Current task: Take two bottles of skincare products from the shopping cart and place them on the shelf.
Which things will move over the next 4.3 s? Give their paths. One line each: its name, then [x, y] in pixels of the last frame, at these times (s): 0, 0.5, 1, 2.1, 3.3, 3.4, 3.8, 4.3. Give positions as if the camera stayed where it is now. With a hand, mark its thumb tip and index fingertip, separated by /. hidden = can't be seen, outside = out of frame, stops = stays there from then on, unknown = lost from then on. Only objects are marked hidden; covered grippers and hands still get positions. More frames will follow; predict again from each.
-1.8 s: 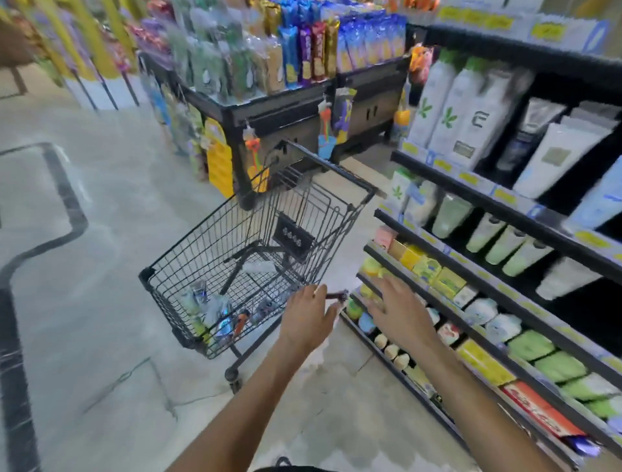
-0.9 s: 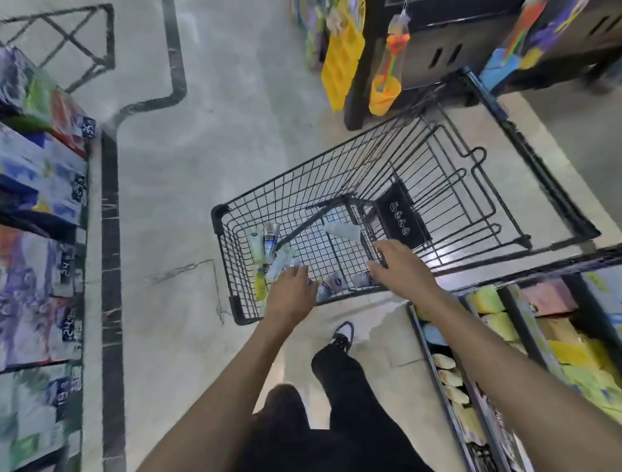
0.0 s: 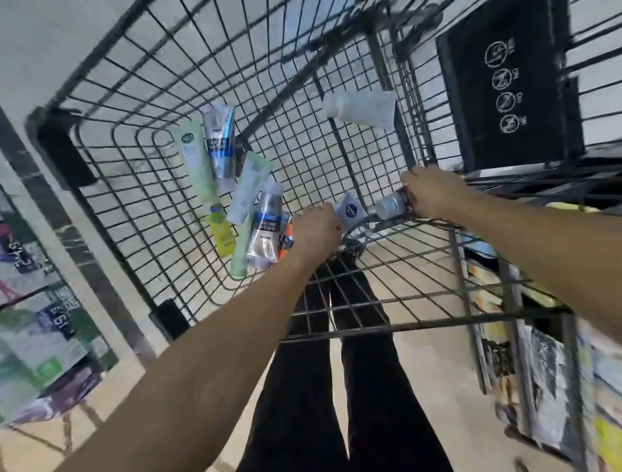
Nivea Men tube with orange band: [348, 212] [343, 196] [348, 157] hidden outside outside outside outside
Nivea Men tube with red band: [394, 204] [396, 206] [456, 176] hidden outside outside outside outside
left hand: [336, 232]/[328, 215] [348, 220]/[336, 210] [367, 217]/[340, 181] unknown
right hand: [418, 202]/[410, 183] [407, 202]/[408, 192] [476, 187]/[487, 149] outside outside outside outside outside

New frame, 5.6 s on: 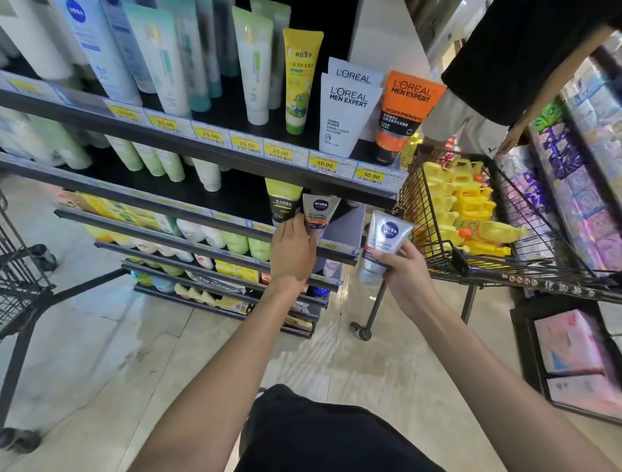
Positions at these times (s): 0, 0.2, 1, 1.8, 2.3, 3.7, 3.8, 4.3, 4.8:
Nivea Men tube with red band: [383, 245] [379, 227] [352, 212] [351, 211] hidden hidden hidden hidden hidden
left hand: [314, 236]/[302, 221] [310, 247]/[299, 238] [309, 250]/[298, 232] [272, 272]/[260, 246] [7, 327]/[9, 307] outside outside outside outside
right hand: [372, 259]/[377, 238] [371, 232]/[380, 217] [354, 209]/[365, 205] [343, 263]/[350, 248] [107, 299]/[124, 267] outside outside outside outside

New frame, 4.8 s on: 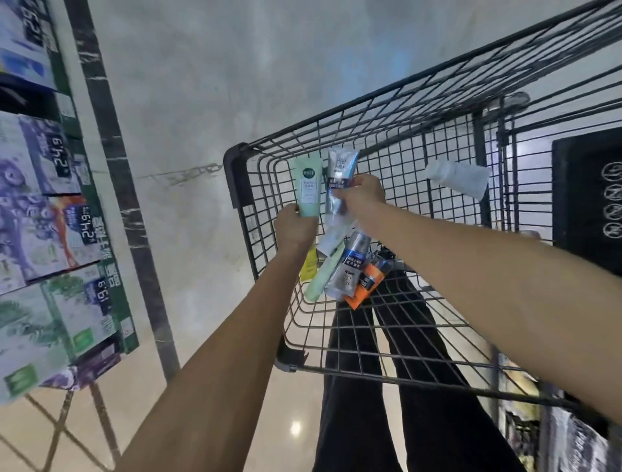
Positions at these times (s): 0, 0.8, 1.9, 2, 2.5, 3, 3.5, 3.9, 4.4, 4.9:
pale green tube with dark round logo: [308, 187] outside hidden hidden hidden hidden hidden hidden hidden hidden
silver and blue men's face wash tube: [340, 179] outside hidden hidden hidden hidden hidden hidden hidden hidden
left hand: [316, 216]/[308, 212] outside unknown
right hand: [333, 194]/[344, 187] outside unknown

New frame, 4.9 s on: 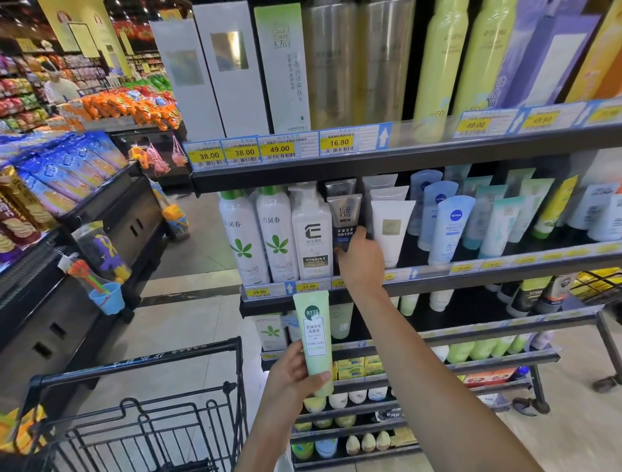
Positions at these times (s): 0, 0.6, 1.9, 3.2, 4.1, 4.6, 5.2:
pale green tube with dark round logo: [315, 338] [321, 329] [448, 351] [390, 314] [422, 350] hidden hidden
left hand: [329, 380]/[317, 340] [333, 373]/[321, 336] [442, 384]/[418, 357] [381, 335]/[368, 321] outside outside outside
right hand: [340, 249]/[356, 239] [345, 272]/[353, 246] [465, 348]/[465, 326] [433, 353]/[429, 324] outside/[334, 462] outside outside

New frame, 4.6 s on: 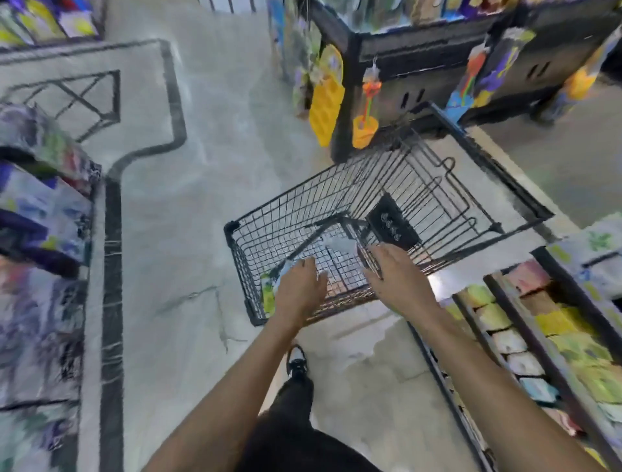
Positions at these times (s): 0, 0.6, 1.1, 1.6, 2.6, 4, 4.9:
pale green tube with dark round logo: hidden [280, 280] [281, 295] [285, 289] [384, 221] outside outside
silver and blue men's face wash tube: hidden [291, 276] [292, 295] [303, 262] [453, 223] outside outside
left hand: [327, 269]/[313, 261] [278, 296]/[275, 291] [281, 304]/[277, 303] [283, 298]/[283, 295] [392, 235]/[388, 216] outside outside
right hand: [365, 268]/[373, 246] [311, 278]/[304, 269] [305, 290]/[292, 284] [313, 272]/[314, 260] [428, 242]/[439, 233] outside outside

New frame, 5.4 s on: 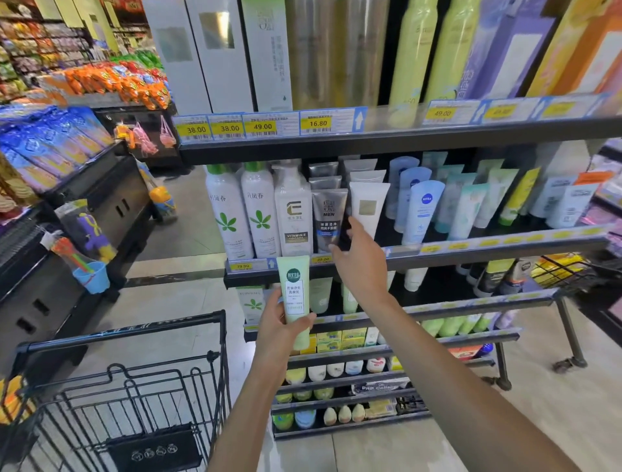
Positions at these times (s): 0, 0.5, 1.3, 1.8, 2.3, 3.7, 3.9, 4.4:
pale green tube with dark round logo: [295, 298] [338, 315] [394, 311] [388, 285] [381, 284] [386, 289] [386, 289] hidden
left hand: [314, 315]/[290, 287] [351, 336]/[333, 305] [402, 326]/[385, 314] [393, 292]/[379, 282] [385, 298]/[375, 295] [322, 424]/[293, 424] outside outside
right hand: [332, 244]/[345, 221] [402, 269]/[408, 246] [423, 316]/[424, 300] [422, 318]/[420, 303] [422, 318]/[419, 303] [361, 397]/[347, 363] [297, 453]/[281, 411] outside

